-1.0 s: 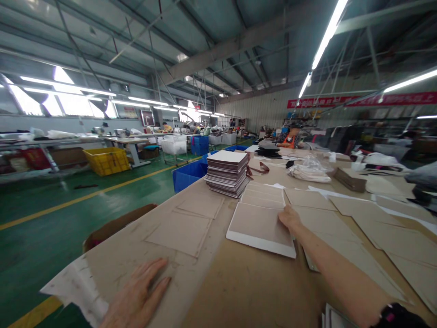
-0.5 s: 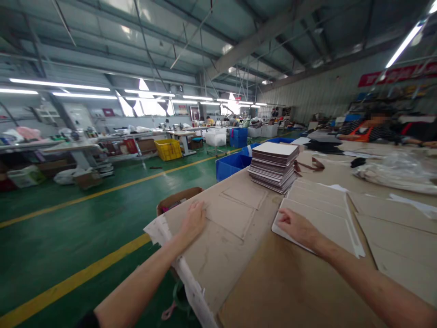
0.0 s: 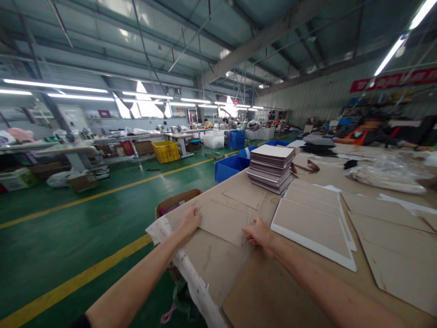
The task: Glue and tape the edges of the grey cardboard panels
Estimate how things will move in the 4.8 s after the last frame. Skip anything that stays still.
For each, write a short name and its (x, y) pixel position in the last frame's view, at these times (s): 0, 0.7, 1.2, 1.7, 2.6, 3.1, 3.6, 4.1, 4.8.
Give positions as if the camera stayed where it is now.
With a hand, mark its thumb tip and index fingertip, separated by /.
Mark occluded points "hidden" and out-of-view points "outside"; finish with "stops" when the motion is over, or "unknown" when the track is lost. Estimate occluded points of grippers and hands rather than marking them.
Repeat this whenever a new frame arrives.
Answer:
grey cardboard panel: (223, 220) (312, 240) outside outside hidden outside outside outside outside
left hand: (202, 218)/(203, 212) (263, 241)/(261, 218) outside outside outside outside outside outside outside
right hand: (244, 230)/(250, 220) outside/(333, 275) unknown

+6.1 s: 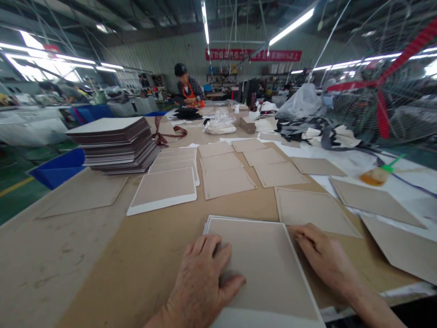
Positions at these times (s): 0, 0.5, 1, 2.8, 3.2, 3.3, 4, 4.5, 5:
grey cardboard panel: (254, 266) (257, 261) (225, 226) (157, 209) stops
grey cardboard panel: (85, 194) (85, 194) (85, 194) (37, 188) (79, 161) (94, 152) (212, 234) (230, 283) (245, 290)
left hand: (238, 278)/(233, 255) (240, 284)/(232, 255) (172, 284)/(168, 243) unknown
right hand: (299, 234)/(288, 230) (287, 226)/(286, 220) (251, 192)/(257, 179) (40, 198)/(77, 172) unknown

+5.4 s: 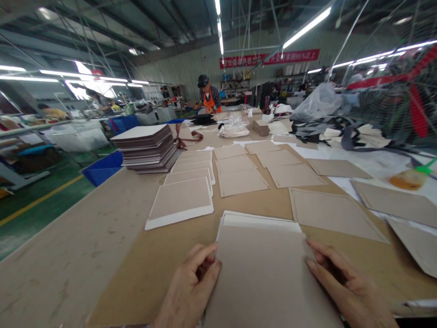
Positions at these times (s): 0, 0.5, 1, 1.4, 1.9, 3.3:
grey cardboard panel: (266, 276) (261, 262) (262, 260) (259, 258) (258, 256) (270, 262)
left hand: (220, 263)/(224, 252) (223, 240)/(226, 237) (223, 237)/(227, 234) (224, 238)/(226, 230) (226, 239)/(227, 230) (242, 280)/(243, 251)
right hand: (311, 261)/(307, 245) (301, 240)/(299, 230) (297, 240)/(298, 231) (298, 241)/(297, 230) (299, 239)/(297, 230) (310, 236)/(297, 229)

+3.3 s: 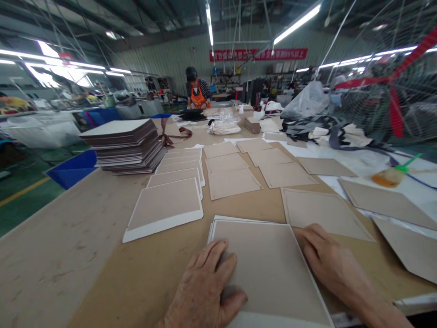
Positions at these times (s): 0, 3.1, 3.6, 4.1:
grey cardboard panel: (263, 269) (99, 208) stops
grey cardboard panel: (234, 182) (234, 186) (233, 177) (224, 162)
right hand: (304, 240)/(291, 233) (253, 179)/(252, 179) (249, 172)/(261, 162) (236, 171)/(235, 172)

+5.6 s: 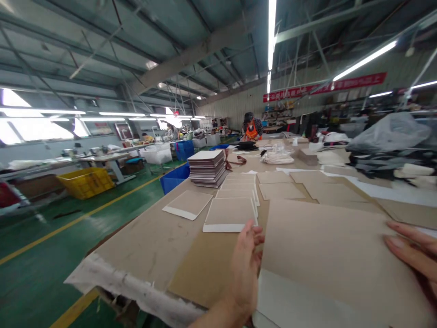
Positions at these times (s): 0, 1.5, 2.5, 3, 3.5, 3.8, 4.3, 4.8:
grey cardboard panel: (328, 260) (314, 282) (309, 270) (309, 270) (312, 271) (312, 270) (312, 284) (315, 289)
left hand: (252, 235)/(254, 224) (274, 250)/(273, 243) (271, 248)/(269, 240) (272, 249)/(269, 240) (271, 248)/(270, 243) (270, 249)/(272, 240) (289, 282)/(283, 256) (278, 280)/(275, 257)

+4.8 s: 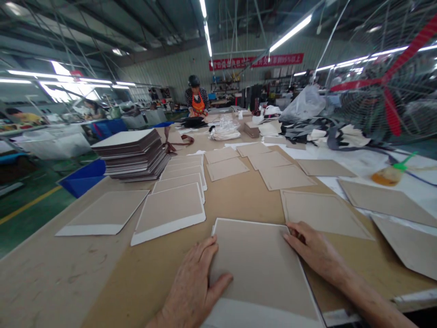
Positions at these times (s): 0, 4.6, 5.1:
grey cardboard panel: (256, 264) (85, 220) (85, 220)
right hand: (286, 233)/(283, 231) (243, 171)/(244, 168) (236, 162)/(242, 159)

